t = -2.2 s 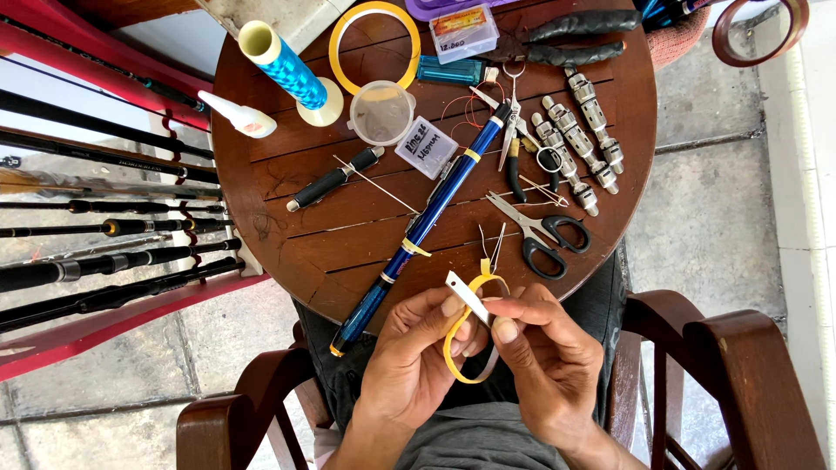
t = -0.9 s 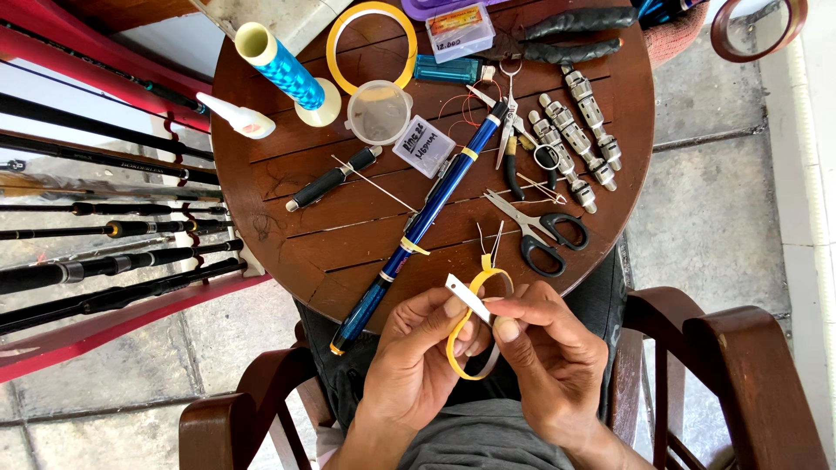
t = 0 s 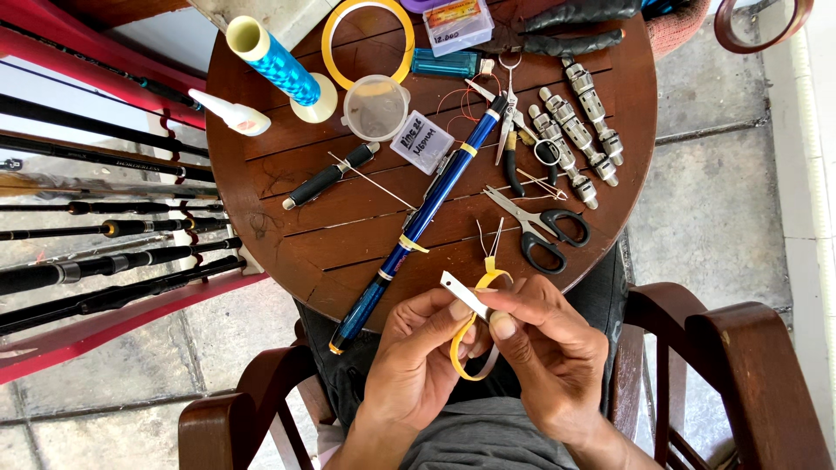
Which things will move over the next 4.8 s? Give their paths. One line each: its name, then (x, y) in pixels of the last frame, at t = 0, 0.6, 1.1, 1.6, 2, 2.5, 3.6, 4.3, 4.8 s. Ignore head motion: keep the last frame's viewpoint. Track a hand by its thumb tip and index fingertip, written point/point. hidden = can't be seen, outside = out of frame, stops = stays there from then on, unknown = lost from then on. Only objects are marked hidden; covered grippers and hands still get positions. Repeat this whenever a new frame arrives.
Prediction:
thin yellow tape roll: (479, 325) (478, 328) (478, 331) (480, 331) (479, 336) (486, 333) (488, 338) (489, 344) (487, 348)
silver cutter blade: (468, 296) (470, 303) (472, 301) (473, 302) (476, 304) (478, 304) (479, 309) (484, 316) (488, 321)
left hand: (467, 308)/(476, 307) (466, 310)/(472, 315) (470, 310)/(476, 315) (474, 313)/(477, 323) (473, 312)/(477, 324) (478, 316)/(483, 323) (485, 320)/(500, 322) (484, 324)/(491, 331) (483, 327)/(484, 332)
right hand: (501, 322)/(483, 291) (501, 331)/(487, 299) (505, 330)/(487, 300) (505, 329)/(488, 299) (507, 333)/(493, 302) (510, 329)/(493, 299) (516, 336)/(492, 304) (522, 345)/(497, 311) (525, 352)/(498, 312)

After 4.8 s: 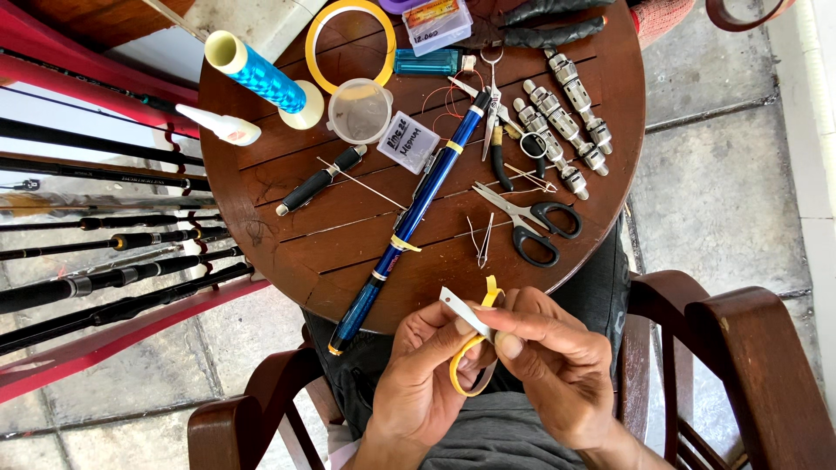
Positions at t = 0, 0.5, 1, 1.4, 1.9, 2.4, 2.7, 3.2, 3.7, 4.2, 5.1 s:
thin yellow tape roll: (475, 342) (479, 343) (479, 341) (486, 338) (460, 297) (424, 289) (404, 285) (388, 283) (407, 277) (417, 276) (434, 304)
silver cutter blade: (469, 315) (473, 318) (476, 325) (505, 323) (551, 290) (455, 294) (438, 289) (411, 301) (522, 269) (510, 254) (552, 272)
left hand: (470, 322)/(472, 326) (472, 320)/(480, 323) (466, 321)/(477, 309) (461, 325)/(473, 328) (417, 315)/(435, 305) (412, 324)/(416, 308) (416, 333)/(415, 323) (403, 338)/(407, 332) (391, 346)/(409, 340) (401, 343)/(421, 337) (406, 343)/(426, 320)
right hand: (506, 344)/(479, 306) (508, 344)/(483, 307) (508, 350)/(482, 309) (535, 343)/(518, 282) (576, 319)/(559, 312) (486, 349)/(475, 285) (431, 337)/(451, 273) (425, 341)/(425, 281) (489, 301)/(534, 242) (481, 309)/(522, 236) (498, 309)/(549, 266)

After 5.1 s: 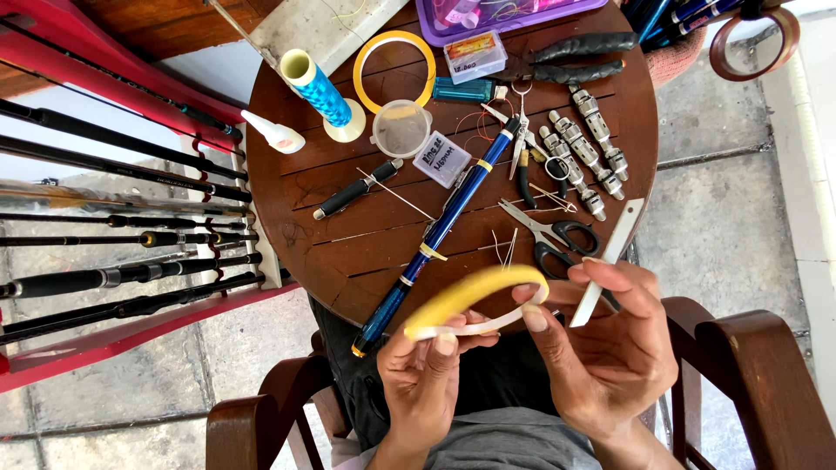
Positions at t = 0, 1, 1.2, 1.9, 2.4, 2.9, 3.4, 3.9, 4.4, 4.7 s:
thin yellow tape roll: (475, 303) (472, 276) (473, 273) (404, 295) (415, 301) (408, 303) (420, 313) (459, 363) (500, 311) (495, 295)
silver cutter blade: (607, 262) (598, 257) (593, 257) (605, 171) (573, 121) (602, 130) (615, 130) stops
left hand: (448, 338)/(464, 319) (446, 333)/(460, 320) (449, 331)/(461, 325) (394, 324)/(408, 322) (406, 336)/(416, 312) (399, 342)/(405, 325) (418, 348)/(423, 322) (435, 365)/(463, 342) (420, 280)/(398, 253) (415, 279)/(408, 259)
right hand: (536, 310)/(586, 271) (530, 311)/(582, 266) (527, 312)/(578, 262) (591, 197)/(615, 175) (579, 125)/(580, 115) (615, 143)/(609, 141) (623, 133)/(626, 130) (493, 367)/(460, 331) (521, 320)/(505, 327) (527, 310)/(507, 320)

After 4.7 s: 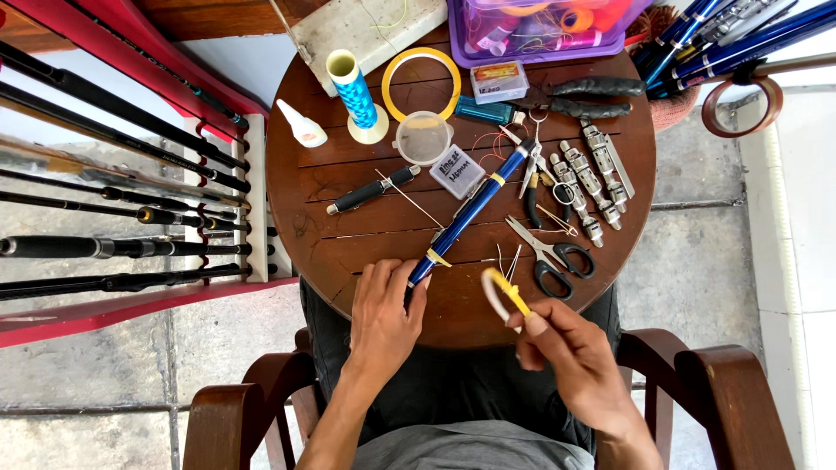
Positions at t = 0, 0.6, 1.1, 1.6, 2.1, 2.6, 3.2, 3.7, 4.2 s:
thin yellow tape roll: (507, 300) (460, 278) stops
blue telescopic fishing rod: (447, 239) (449, 216) (482, 249) (472, 246) (473, 230) (464, 219) (438, 215) (233, 232) (255, 232)
short yellow tape strip: (438, 258) (421, 293) (443, 337) (450, 331) (456, 311) (451, 307) (314, 398) (344, 263) (334, 254)
left hand: (423, 281)/(419, 261) (418, 317)/(407, 291) (431, 331)/(446, 353) (434, 323)/(456, 351) (441, 325)/(457, 317) (445, 319)/(429, 268) (436, 304)/(411, 262) (290, 310)/(264, 285) (298, 307)/(282, 280)
right hand: (532, 319)/(511, 328) (450, 318)/(452, 293) (448, 353)/(454, 338) (462, 341)/(460, 335) (477, 323)/(481, 321) (475, 330)/(479, 329) (342, 414)/(369, 417) (359, 259)/(386, 261) (345, 250)/(381, 228)

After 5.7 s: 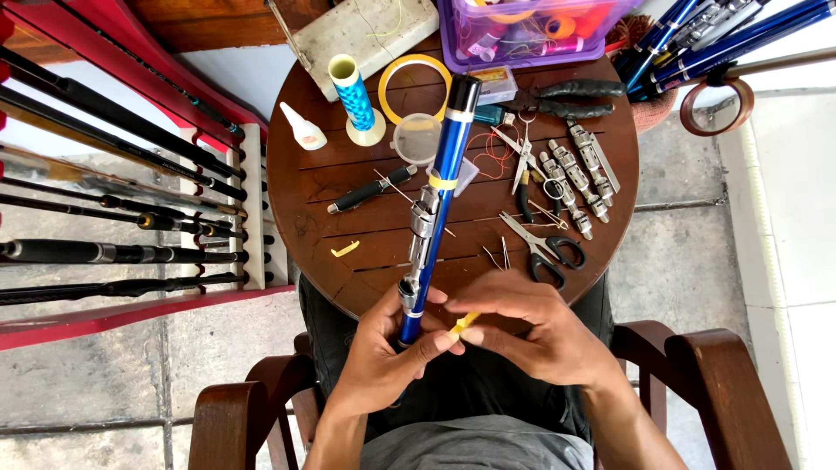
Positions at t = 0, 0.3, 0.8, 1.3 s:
thin yellow tape roll: (468, 321) (469, 316) (500, 306) (503, 315)
blue telescopic fishing rod: (431, 222) (426, 212) (463, 221) (473, 222)
left hand: (449, 333)/(443, 303) (429, 306)/(430, 285) (445, 308)/(445, 279) (450, 313)/(443, 301)
right hand: (464, 339)/(446, 308) (482, 321)/(475, 316) (484, 334)/(485, 322) (473, 340)/(479, 333)

